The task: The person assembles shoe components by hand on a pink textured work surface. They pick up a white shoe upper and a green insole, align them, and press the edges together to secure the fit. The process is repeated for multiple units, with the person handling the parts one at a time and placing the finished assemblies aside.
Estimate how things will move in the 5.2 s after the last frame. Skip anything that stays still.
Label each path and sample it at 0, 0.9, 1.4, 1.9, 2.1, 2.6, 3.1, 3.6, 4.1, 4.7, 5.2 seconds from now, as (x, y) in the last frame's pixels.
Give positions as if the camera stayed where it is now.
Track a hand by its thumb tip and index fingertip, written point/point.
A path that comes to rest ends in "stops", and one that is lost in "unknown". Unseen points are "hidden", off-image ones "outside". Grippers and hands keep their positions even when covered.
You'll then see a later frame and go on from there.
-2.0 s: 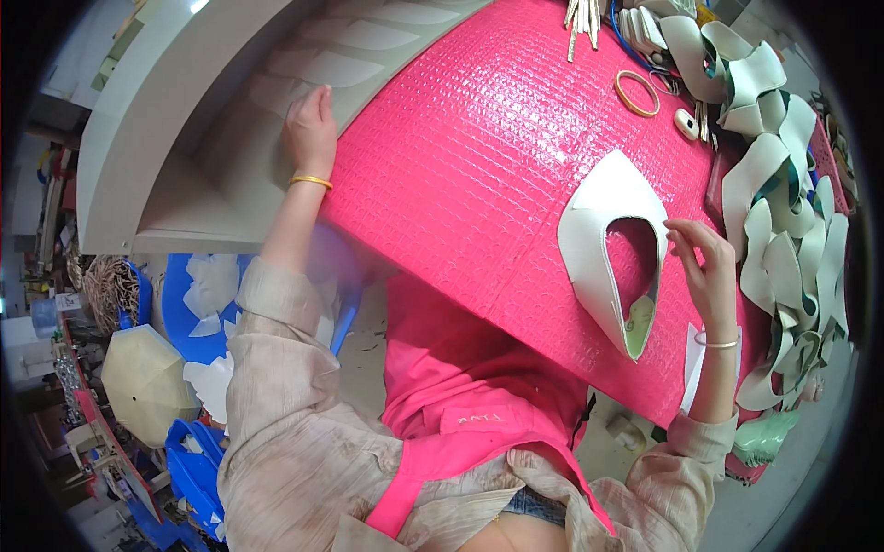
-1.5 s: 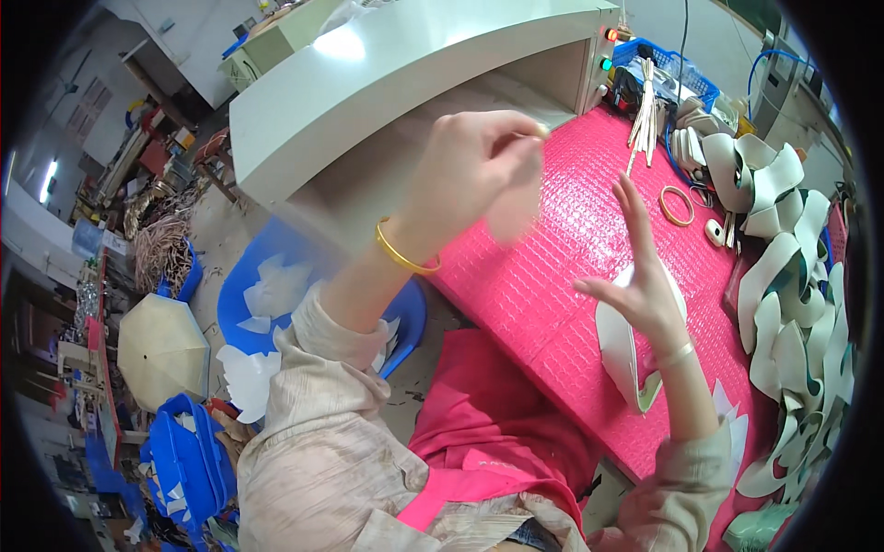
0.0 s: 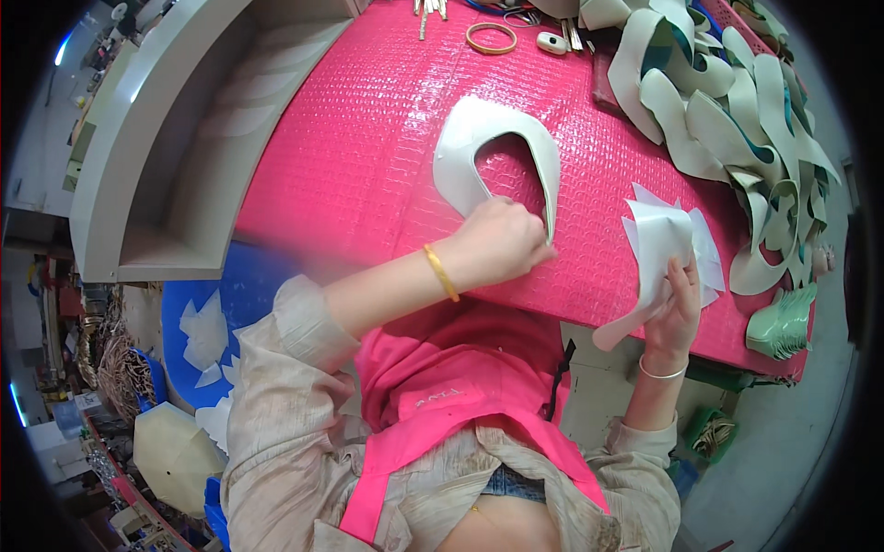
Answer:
pale green shoe upper with white and teal backing: (495, 145) (483, 107) (475, 74) (490, 145) (485, 149) outside (530, 118) (504, 137) (534, 145) (530, 128) (511, 123)
translucent white heel stiffener sheet: (656, 262) (539, 100) (521, 83) (542, 59) (546, 63) (566, 12) (554, 170) (514, 194) (533, 190) (518, 165) (494, 152)
left hand: (545, 262)/(514, 252) (465, 95)/(527, 103) (521, 87)/(539, 111) outside/(553, 28) outside/(566, 24) (551, 43)/(552, 35) (518, 212)/(527, 197) (496, 210)/(506, 203) (510, 241)/(509, 194) (500, 146)/(516, 154) (457, 88)/(495, 116)
right hand: (676, 261)/(671, 228) (554, 110)/(571, 65) (538, 100)/(578, 65) (540, 123)/(587, 93) (542, 118)/(594, 92) (568, 134)/(574, 116) (593, 137)/(602, 126) (529, 144)/(531, 138) (558, 129)/(562, 127) (578, 85)/(553, 103) (539, 175)/(519, 182)

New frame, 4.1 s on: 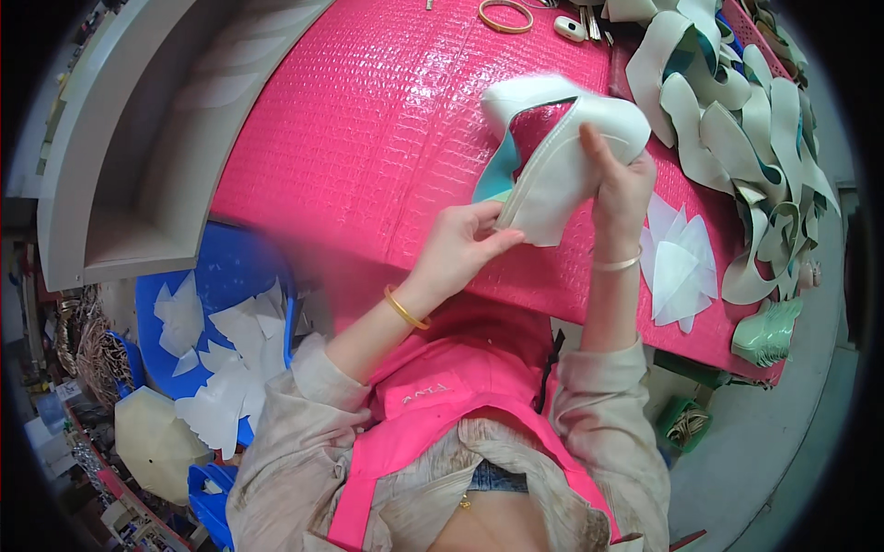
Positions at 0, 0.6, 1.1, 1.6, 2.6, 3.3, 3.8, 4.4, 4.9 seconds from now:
pale green shoe upper with white and teal backing: (552, 138) (559, 122) (540, 114) (568, 74) (527, 89) (467, 107) (537, 99) (536, 111) (504, 133)
translucent white heel stiffener sheet: (555, 190) (549, 165) (531, 148) (563, 112) (507, 95) hidden hidden hidden hidden
left hand: (519, 239)/(519, 186) (523, 138)/(535, 147) (480, 68)/(517, 103) (559, 135)/(552, 136) (466, 109)/(435, 83) (415, 64)/(435, 89) outside/(528, 17) (494, 164)/(533, 160) (457, 225)/(505, 192)
right hand: (581, 125)/(583, 122) (616, 84)/(582, 97) (564, 176)/(539, 180) (598, 143)/(569, 137) (478, 112)/(479, 95) (496, 31)/(489, 62) (568, 21)/(568, 19) (586, 62)/(578, 84) (498, 34)/(519, 55)

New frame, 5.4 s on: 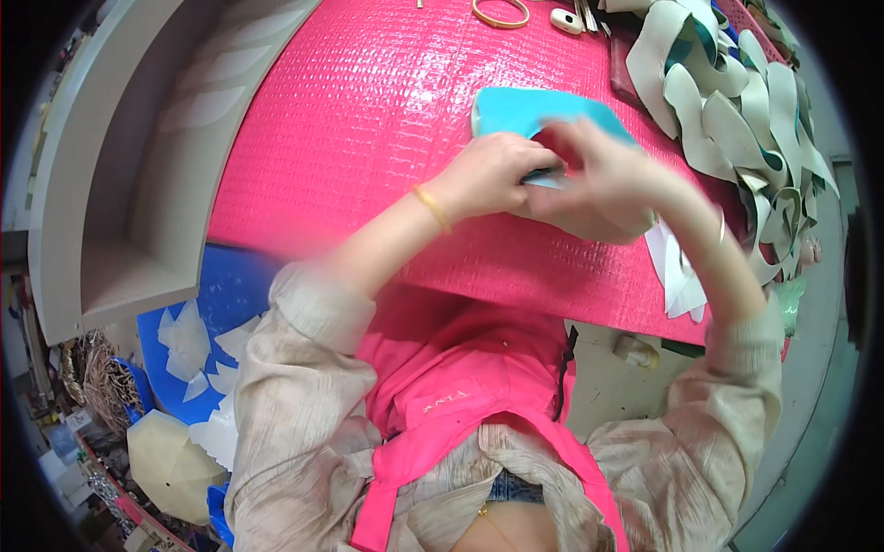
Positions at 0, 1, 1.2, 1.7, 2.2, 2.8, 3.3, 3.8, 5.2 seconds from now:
pale green shoe upper with white and teal backing: (552, 131) (518, 167) (514, 151) (508, 150) (499, 161) (506, 156) (586, 155) (607, 106) (509, 127)
left hand: (538, 188)/(568, 164) (512, 227)/(511, 221) (523, 211)/(521, 201) (526, 196)/(505, 184) (537, 239)/(545, 211) (569, 236)/(580, 210) (590, 229)/(589, 221) (552, 205)/(553, 203) (398, 137)/(437, 120)
right hand: (567, 171)/(558, 126) (572, 214)/(567, 211) (569, 197)/(567, 195) (563, 197)/(562, 179) (562, 188)/(551, 169) (584, 187)/(571, 166) (616, 175)/(603, 139) (619, 176)/(595, 154) (631, 104)/(571, 125)

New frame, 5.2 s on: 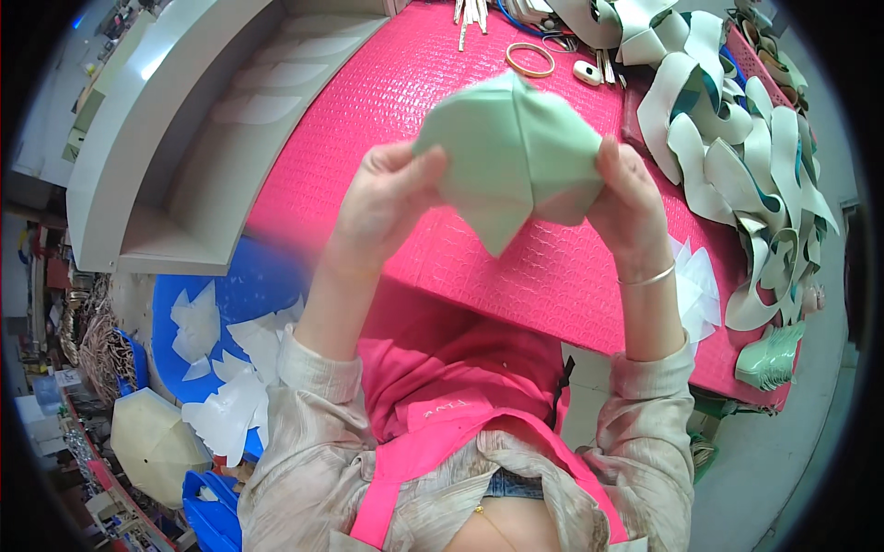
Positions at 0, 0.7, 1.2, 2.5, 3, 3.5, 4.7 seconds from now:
pale green shoe upper with white and teal backing: (511, 155) (585, 295) (602, 335) (552, 195) (547, 190) (562, 188) (547, 197)
left hand: (429, 154)/(459, 146) (408, 200)/(417, 185) (561, 333)/(562, 320) (552, 266)/(563, 242) (561, 258)/(569, 234) (578, 251)/(583, 231) (578, 271)/(590, 244)
right hand: (607, 138)/(560, 155) (649, 283)/(635, 281) (649, 344)/(642, 339) (570, 220)/(556, 196) (571, 220)/(564, 205) (591, 216)/(590, 199) (578, 196)/(565, 178)

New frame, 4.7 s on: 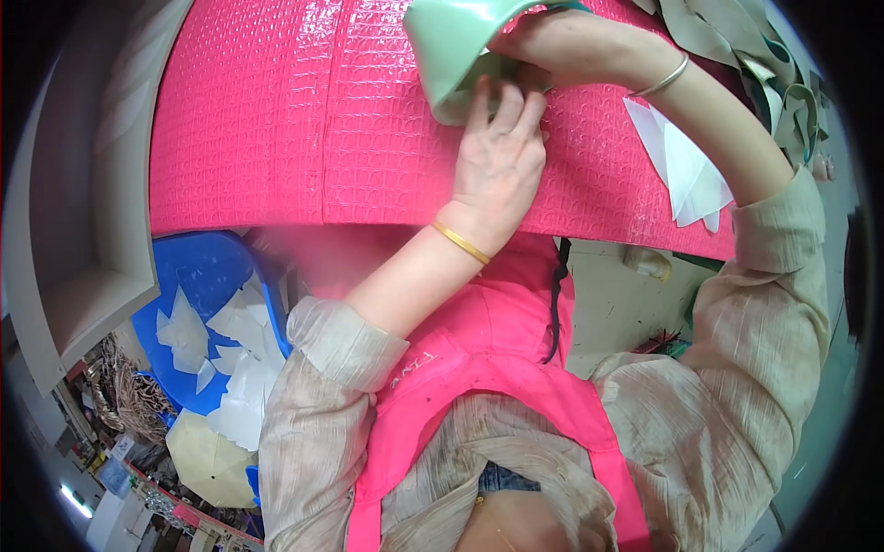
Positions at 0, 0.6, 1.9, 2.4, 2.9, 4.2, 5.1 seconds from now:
pale green shoe upper with white and teal backing: (467, 48) (477, 51) (507, 17) (503, 77) (439, 74) (573, 119) (520, 188)
left hand: (542, 134)/(547, 95) (554, 118)/(552, 84) (475, 129)/(475, 108) (564, 200)/(567, 154) (505, 218)/(517, 192) (362, 175)/(350, 155) (494, 206)/(485, 162)
right hand: (513, 38)/(485, 19) (517, 36)/(498, 17) (568, 115)/(563, 107) (613, 168)/(614, 164) (500, 73)/(491, 13) (615, 92)/(607, 77) (511, 123)/(491, 116)

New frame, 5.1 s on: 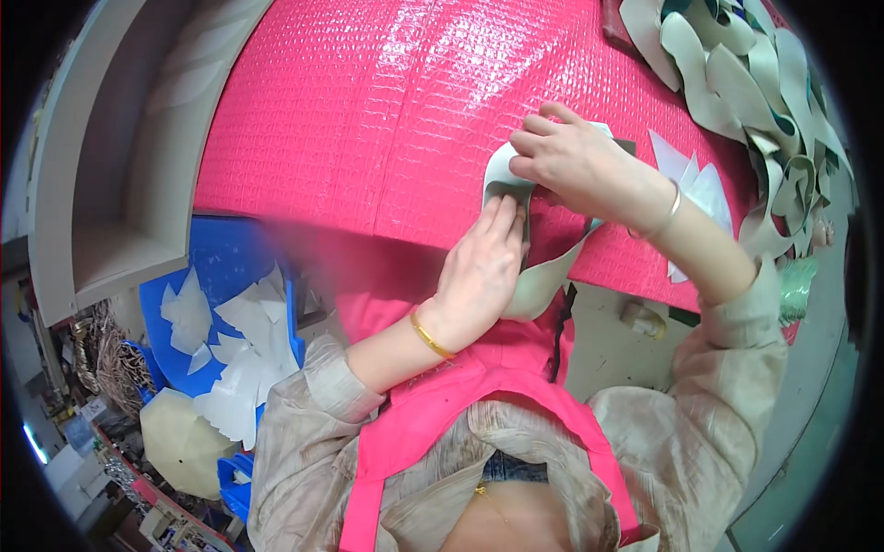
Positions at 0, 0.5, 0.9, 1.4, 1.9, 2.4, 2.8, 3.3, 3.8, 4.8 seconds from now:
pale green shoe upper with white and teal backing: (546, 235) (546, 234) (559, 234) (557, 232) (577, 205) (582, 220) (589, 228) (599, 213) (585, 246) (581, 217)
left hand: (521, 247)/(521, 209) (523, 236)/(526, 196) (533, 212)/(541, 181) (543, 207)/(554, 175) (570, 335)/(570, 316) (551, 220)/(562, 183) (575, 207)/(579, 184) (579, 205)/(580, 189) (651, 162)/(661, 151) (551, 215)/(561, 180)
right hand: (547, 180)/(531, 171) (527, 161)/(530, 143) (544, 154)/(546, 133) (569, 155)/(571, 132) (582, 178)/(568, 151) (578, 155)/(576, 133) (594, 161)/(595, 146) (627, 199)/(623, 170) (627, 213)/(624, 198) (581, 158)/(598, 153)

